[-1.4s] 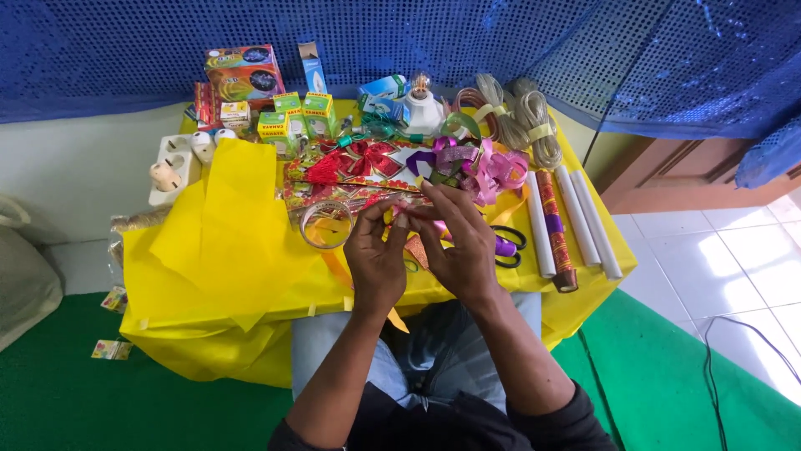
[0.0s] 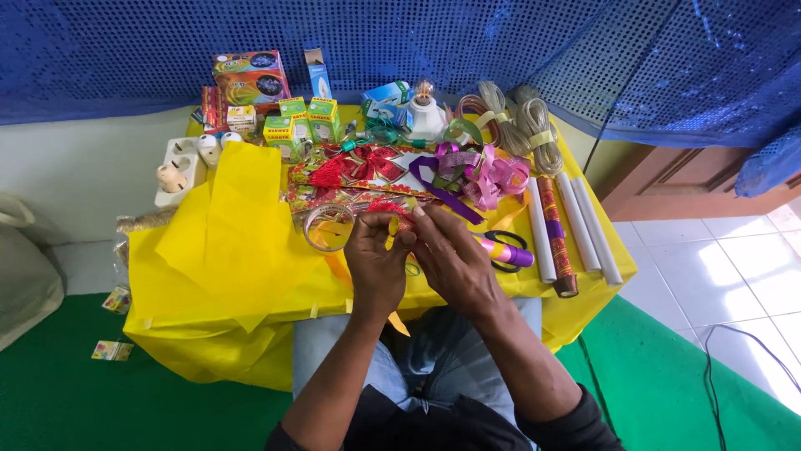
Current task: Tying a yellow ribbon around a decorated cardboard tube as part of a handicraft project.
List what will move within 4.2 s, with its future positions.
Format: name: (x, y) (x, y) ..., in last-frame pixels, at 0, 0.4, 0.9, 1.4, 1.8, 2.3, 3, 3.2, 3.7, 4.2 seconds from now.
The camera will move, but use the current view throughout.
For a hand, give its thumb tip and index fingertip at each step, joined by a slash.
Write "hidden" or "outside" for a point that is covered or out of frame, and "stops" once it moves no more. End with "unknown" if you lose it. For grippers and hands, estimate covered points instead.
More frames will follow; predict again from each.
pink, yellow and purple decorated cardboard tube: (462, 242) (463, 240) (456, 246) (461, 245) (467, 251) (466, 247) (448, 233) stops
left hand: (417, 229)/(398, 216) (428, 252)/(411, 210) (420, 261)/(419, 236) (419, 266)/(414, 240) (417, 265)/(411, 242) (415, 268)/(410, 249) (410, 261)/(404, 247) (414, 262)/(408, 248) (417, 267)/(411, 255) (422, 272)/(418, 260)
right hand: (415, 227)/(412, 207) (419, 241)/(421, 216) (423, 251)/(426, 215) (425, 253)/(433, 228) (422, 263)/(431, 244) (415, 261)/(423, 238) (453, 248)/(450, 239) (443, 251)/(440, 238) (435, 253)/(426, 248) (429, 254)/(420, 251)

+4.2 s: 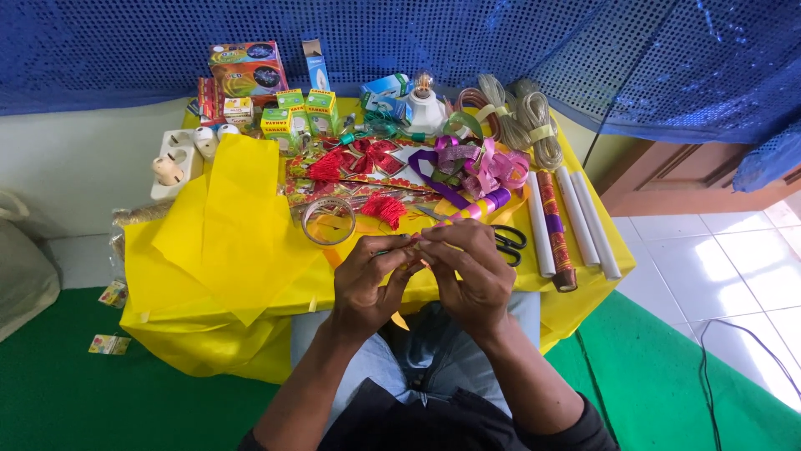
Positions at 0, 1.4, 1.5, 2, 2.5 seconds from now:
left hand: (419, 266)/(415, 254) (415, 265)/(408, 251) (418, 266)/(407, 250) (416, 265)/(405, 248) (399, 251)/(383, 230)
right hand: (426, 248)/(417, 245) (423, 256)/(414, 253) (423, 256)/(414, 251) (424, 258)/(415, 252) (410, 294)/(398, 245)

